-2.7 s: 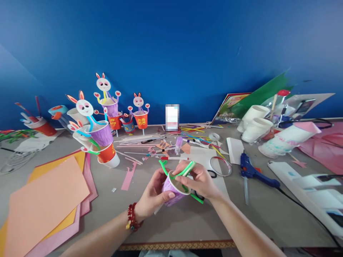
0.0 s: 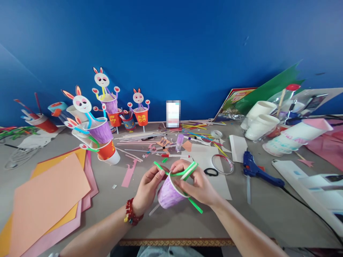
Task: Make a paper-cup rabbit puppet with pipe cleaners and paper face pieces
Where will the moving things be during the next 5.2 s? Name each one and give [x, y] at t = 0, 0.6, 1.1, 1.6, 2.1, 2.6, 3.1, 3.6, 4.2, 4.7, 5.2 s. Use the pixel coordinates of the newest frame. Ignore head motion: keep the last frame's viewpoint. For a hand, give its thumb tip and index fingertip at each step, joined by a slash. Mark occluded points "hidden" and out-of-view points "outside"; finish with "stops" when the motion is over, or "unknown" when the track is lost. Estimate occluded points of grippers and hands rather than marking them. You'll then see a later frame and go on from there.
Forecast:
purple paper cup with green straw arms: [172, 192] [177, 188] [178, 192] [177, 192] [177, 193] [178, 194] [176, 192] [172, 187] [168, 183] [162, 181] [158, 177]
left hand: [164, 171]/[168, 172] [173, 189]/[175, 173] [173, 189]/[178, 174] [170, 187]/[177, 172] [175, 197]/[178, 171] [176, 203]/[166, 160] [173, 198]/[173, 167] [167, 182]/[169, 164] [162, 178]/[163, 165] [155, 179]/[154, 163] [149, 178]/[147, 162]
right hand: [176, 179]/[175, 177] [182, 163]/[185, 173] [177, 171]/[183, 177] [180, 177]/[180, 175] [178, 179]/[180, 177] [177, 174]/[170, 172] [177, 170]/[171, 168] [176, 172]/[170, 166] [182, 167]/[180, 165] [178, 187]/[176, 183] [183, 188]/[180, 190]

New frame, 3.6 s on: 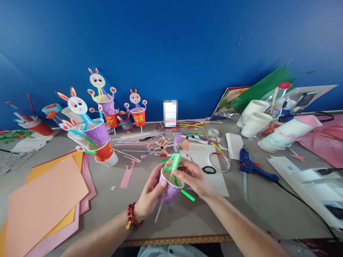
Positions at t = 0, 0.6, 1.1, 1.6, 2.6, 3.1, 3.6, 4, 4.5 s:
purple paper cup with green straw arms: [170, 186] [166, 183] [160, 180] [156, 177] [161, 177] [162, 174] [162, 175] [162, 177] [168, 175]
left hand: [165, 181]/[167, 163] [160, 178]/[161, 165] [153, 179]/[152, 163] [147, 179]/[145, 162] [153, 176]/[151, 163] [155, 171]/[154, 161] [155, 171]/[154, 163] [149, 165]/[153, 165] [156, 160]/[160, 163]
right hand: [174, 172]/[168, 165] [180, 166]/[178, 164] [176, 186]/[174, 182] [181, 187]/[178, 189] [176, 171]/[172, 165] [175, 166]/[178, 164] [174, 167]/[176, 165] [174, 167]/[176, 164] [181, 169]/[180, 166]

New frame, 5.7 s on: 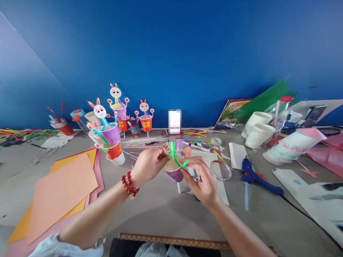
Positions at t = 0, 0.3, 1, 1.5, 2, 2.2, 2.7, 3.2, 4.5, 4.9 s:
purple paper cup with green straw arms: [175, 169] [176, 173] [177, 174] [169, 172] [167, 179] [170, 185] [174, 190] [174, 190] [177, 191] [169, 179]
left hand: [168, 156]/[166, 159] [170, 159]/[165, 163] [171, 158]/[165, 165] [166, 173]/[167, 157] [163, 178]/[168, 163] [166, 186]/[172, 170] [170, 189]/[176, 172] [171, 159]/[173, 159] [162, 167]/[164, 157] [166, 182]/[170, 170]
right hand: [185, 169]/[183, 167] [184, 169]/[183, 167] [188, 165]/[188, 160] [181, 163]/[181, 158] [193, 159]/[183, 159] [184, 159]/[180, 159] [179, 164]/[180, 165] [177, 164]/[180, 167] [179, 167]/[181, 168] [182, 161]/[180, 162]

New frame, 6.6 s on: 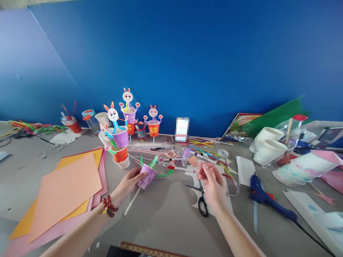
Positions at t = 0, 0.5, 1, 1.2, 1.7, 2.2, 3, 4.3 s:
purple paper cup with green straw arms: [146, 176] [141, 168] [137, 167] stops
black-handled scissors: [203, 194] [203, 194] [203, 194] [203, 194] [203, 194] [201, 190] [206, 195] [210, 155]
left hand: [148, 171]/[149, 171] [140, 165]/[138, 164] [149, 192]/[155, 177] [171, 226]/[183, 203] [174, 221]/[184, 206] [171, 196]/[174, 202] [170, 198]/[175, 204] [172, 198]/[177, 203]
right hand: [203, 165]/[202, 170] [203, 164]/[201, 166] [238, 159]/[235, 159] [268, 161]/[265, 160] [217, 195]/[214, 193] [202, 197]/[199, 185] [211, 199]/[208, 197] [195, 174]/[192, 175]

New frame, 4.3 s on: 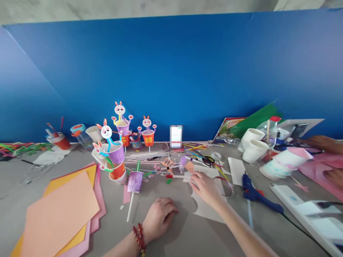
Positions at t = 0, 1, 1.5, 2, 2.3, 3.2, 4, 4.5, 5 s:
white paper sheet with cut-out edge: [208, 196] [203, 187] [205, 189] [206, 191] [208, 187] [242, 199] [214, 214] [208, 209] [190, 216]
left hand: [174, 211]/[179, 214] [181, 229]/[186, 212] [182, 216]/[182, 186] [190, 216]/[190, 191] [193, 212]/[196, 191] [180, 185]/[185, 185] [137, 201]/[143, 189] [137, 204]/[145, 197] [157, 210]/[165, 201]
right hand: [193, 182]/[191, 182] [205, 198]/[199, 192] [208, 202]/[201, 195] [205, 219]/[202, 197] [210, 207]/[207, 209] [260, 224]/[251, 220] [214, 243]/[207, 243] [228, 229]/[221, 228] [215, 211]/[197, 199]

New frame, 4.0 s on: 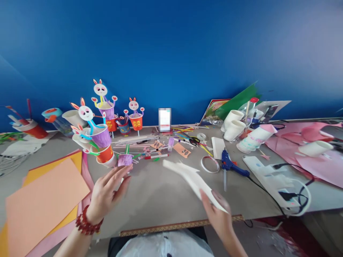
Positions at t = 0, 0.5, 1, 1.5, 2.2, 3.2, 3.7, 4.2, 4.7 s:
white paper sheet with cut-out edge: [196, 182] [192, 179] [176, 187] [171, 179] stops
left hand: [126, 179]/[131, 167] [127, 181]/[134, 175] [146, 185]/[154, 177] [153, 186]/[158, 178] [154, 186]/[160, 178] [138, 173]/[143, 166] [145, 185]/[149, 185] [76, 171]/[79, 167] [73, 141]/[76, 139]
right hand: [195, 203]/[189, 205] [206, 192]/[202, 192] [197, 181]/[183, 173] [205, 175]/[195, 168] [199, 174]/[193, 171] [182, 176]/[179, 178] stops

